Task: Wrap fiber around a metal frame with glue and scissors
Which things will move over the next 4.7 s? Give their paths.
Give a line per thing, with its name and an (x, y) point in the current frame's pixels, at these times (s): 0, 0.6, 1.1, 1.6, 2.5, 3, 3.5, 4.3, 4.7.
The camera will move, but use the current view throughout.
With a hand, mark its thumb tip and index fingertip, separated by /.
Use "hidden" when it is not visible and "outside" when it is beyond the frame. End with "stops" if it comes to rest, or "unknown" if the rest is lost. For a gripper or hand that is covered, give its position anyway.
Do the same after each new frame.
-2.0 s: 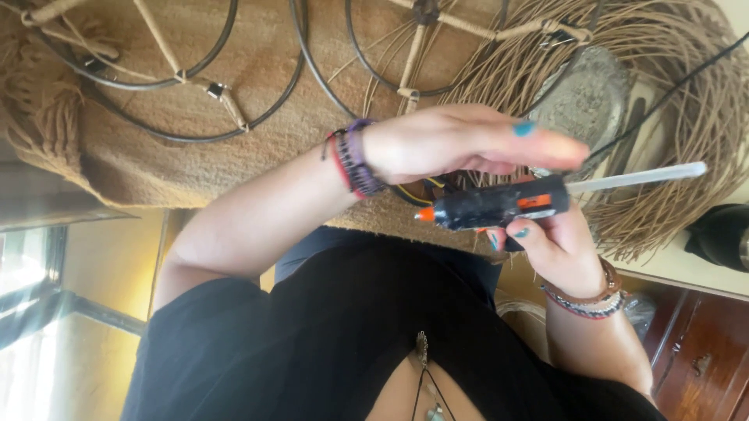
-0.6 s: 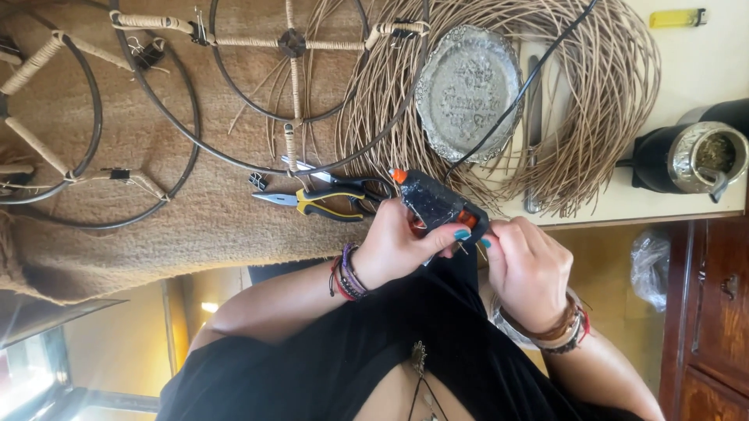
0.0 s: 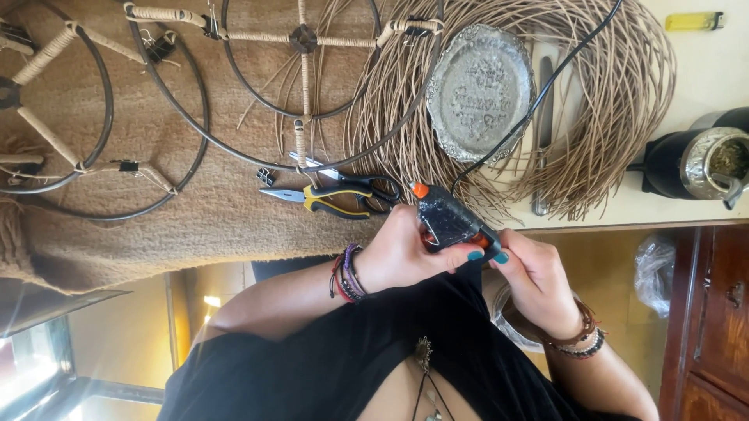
black and orange hot glue gun: (456, 222) (461, 229) (436, 210) (439, 219) (442, 208) (452, 235) (514, 188) (517, 154) (456, 150)
left hand: (486, 248)/(473, 236) (485, 256)/(477, 239) (468, 246)/(463, 230) (467, 255)/(464, 221) (470, 242)/(460, 227) (469, 272)/(464, 238) (536, 226)/(537, 202) (272, 180)/(267, 176) (282, 163)/(283, 169)
right hand: (499, 251)/(497, 269) (507, 256)/(505, 284) (490, 233)/(500, 224) (488, 242)/(486, 267) (493, 234)/(490, 221) (494, 251)/(478, 269) (502, 257)/(521, 214) (526, 174)/(523, 198) (421, 193)/(423, 188)

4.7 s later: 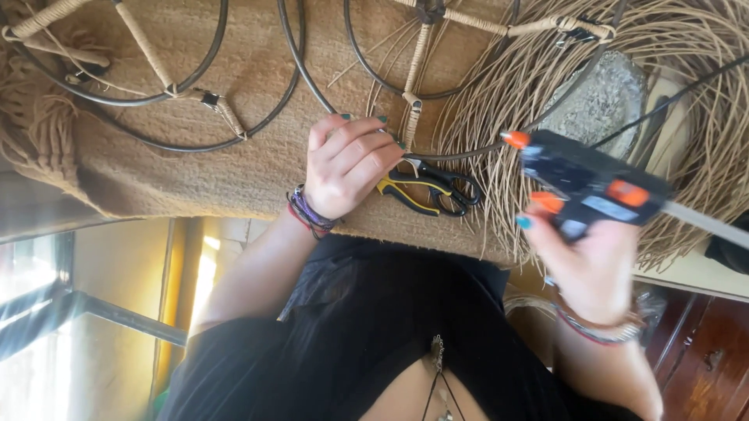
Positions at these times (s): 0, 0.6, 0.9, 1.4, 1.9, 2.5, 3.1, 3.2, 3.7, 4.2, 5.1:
black and orange hot glue gun: (591, 181) (462, 166) (499, 158) (513, 162) (512, 140) (552, 134) (468, 151) (468, 146) (427, 200) (475, 241) (497, 155)
left hand: (400, 146)/(398, 152) (410, 157)/(407, 156) (412, 157)/(400, 144) (404, 145)/(419, 142) (426, 152)/(422, 148) (410, 151)/(402, 145) (407, 148)/(399, 146) (406, 147)/(398, 145) (396, 147)/(399, 149) (409, 139)/(398, 146) (405, 135)/(399, 140)
right hand: (532, 214)/(535, 209) (437, 160)/(460, 158) (440, 160)/(447, 164) (470, 148)/(511, 138) (449, 148)/(455, 151) (545, 158)/(529, 116) (436, 161)/(469, 155) (432, 156)/(481, 150) (427, 163)/(452, 184) (444, 213)/(448, 207) (513, 158)/(524, 153)

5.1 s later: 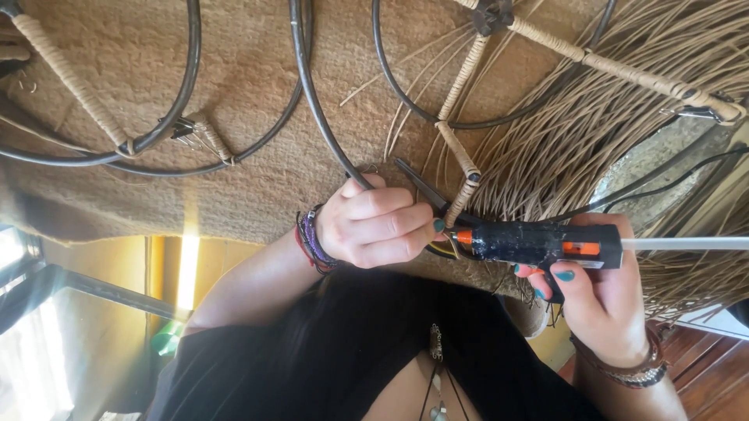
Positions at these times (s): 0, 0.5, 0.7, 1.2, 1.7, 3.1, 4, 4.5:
black and orange hot glue gun: (542, 248) (540, 247) (545, 251) (549, 252) (557, 269) (634, 231) stops
round metal frame with fiber-wrapped spokes: (491, 15) (491, 16) (492, 18) (493, 19) (494, 22) (510, 50) (497, 39) (496, 38)
left hand: (438, 231)/(429, 229) (439, 230)/(430, 229) (439, 230)/(430, 229) (442, 233)/(432, 232) (442, 233)/(431, 233) (447, 243)/(432, 241) (446, 236)/(417, 233) (444, 235)/(413, 234)
right hand: (562, 259)/(574, 247) (559, 259)/(567, 246) (564, 263)/(572, 247) (565, 262)/(576, 249) (575, 280)/(586, 267) (501, 295)/(489, 278) (486, 256)/(452, 236) (485, 247)/(452, 234)

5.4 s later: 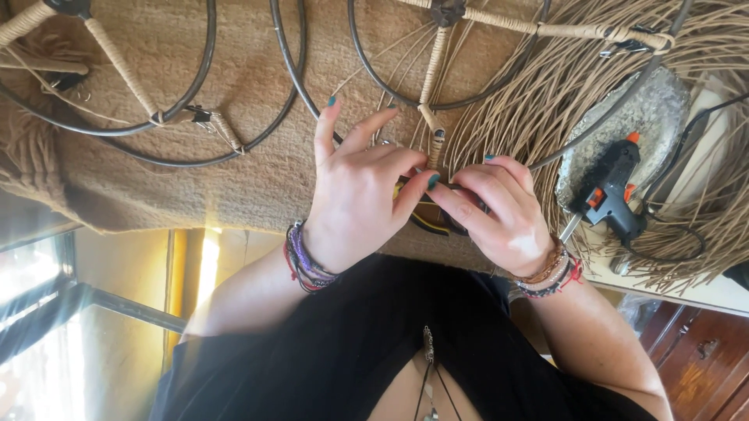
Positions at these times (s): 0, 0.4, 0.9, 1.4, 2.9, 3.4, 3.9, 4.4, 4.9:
left hand: (430, 166)/(418, 171) (425, 163)/(417, 175) (428, 162)/(414, 178) (428, 165)/(418, 173) (436, 155)/(412, 172) (438, 154)/(410, 170) (438, 152)/(416, 168) (413, 142)/(423, 146) (414, 188)/(430, 186)
right hand: (453, 183)/(435, 189) (456, 180)/(434, 188) (445, 189)/(434, 185) (446, 191)/(435, 189) (434, 244)/(454, 244) (466, 205)/(460, 247) (450, 193)/(459, 168) (443, 179)/(456, 196) (450, 185)/(426, 161)

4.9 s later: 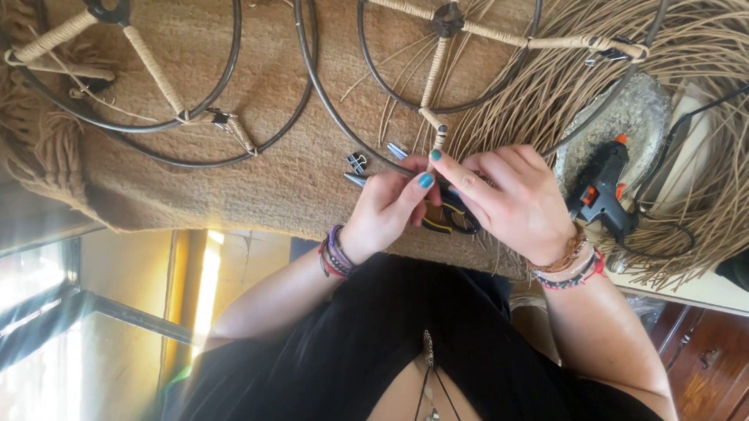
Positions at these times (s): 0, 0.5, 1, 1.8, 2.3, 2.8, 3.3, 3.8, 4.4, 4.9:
left hand: (419, 183)/(433, 182) (430, 174)/(446, 201) (428, 175)/(445, 192) (432, 215)/(442, 216) (408, 202)/(439, 204) (428, 180)/(431, 185) (429, 196)/(422, 196) (421, 184)/(423, 180) (422, 174)/(422, 181) (414, 220)/(418, 221)
right hand: (454, 179)/(431, 155) (477, 175)/(433, 162) (472, 177)/(427, 163) (472, 174)/(426, 160) (473, 173)/(426, 157) (462, 178)/(429, 161) (463, 178)/(424, 156) (462, 178)/(427, 158) (463, 181)/(433, 161) (469, 178)/(425, 161)

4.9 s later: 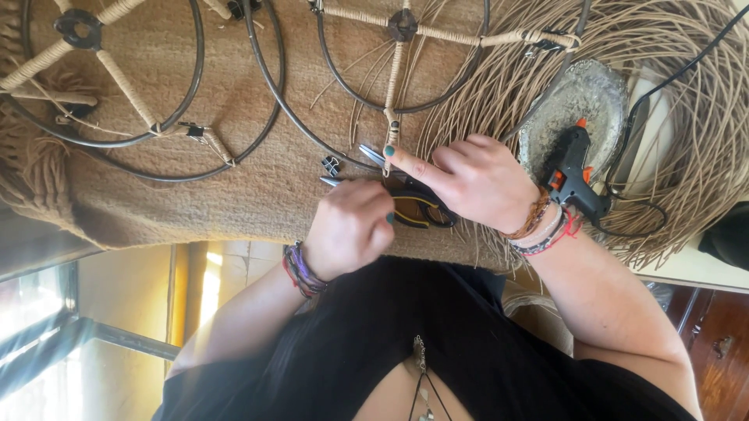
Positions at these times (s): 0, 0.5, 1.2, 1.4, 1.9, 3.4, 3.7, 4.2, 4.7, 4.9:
left hand: (387, 212)/(392, 214) (393, 169)/(406, 181) (393, 150)/(404, 156) (375, 125)/(381, 136) (301, 51)/(308, 77) outside/(285, 19) outside/(294, 31) outside/(292, 25) (402, 191)/(395, 172) (406, 174)/(403, 171)
right hand: (434, 166)/(389, 153) (430, 167)/(387, 151) (452, 163)/(459, 132) (476, 142)/(484, 114) (505, 118)/(509, 95) (406, 168)/(412, 167) (411, 170)/(417, 169) (406, 168)/(412, 170) (455, 201)/(457, 195) (455, 189)/(443, 189)

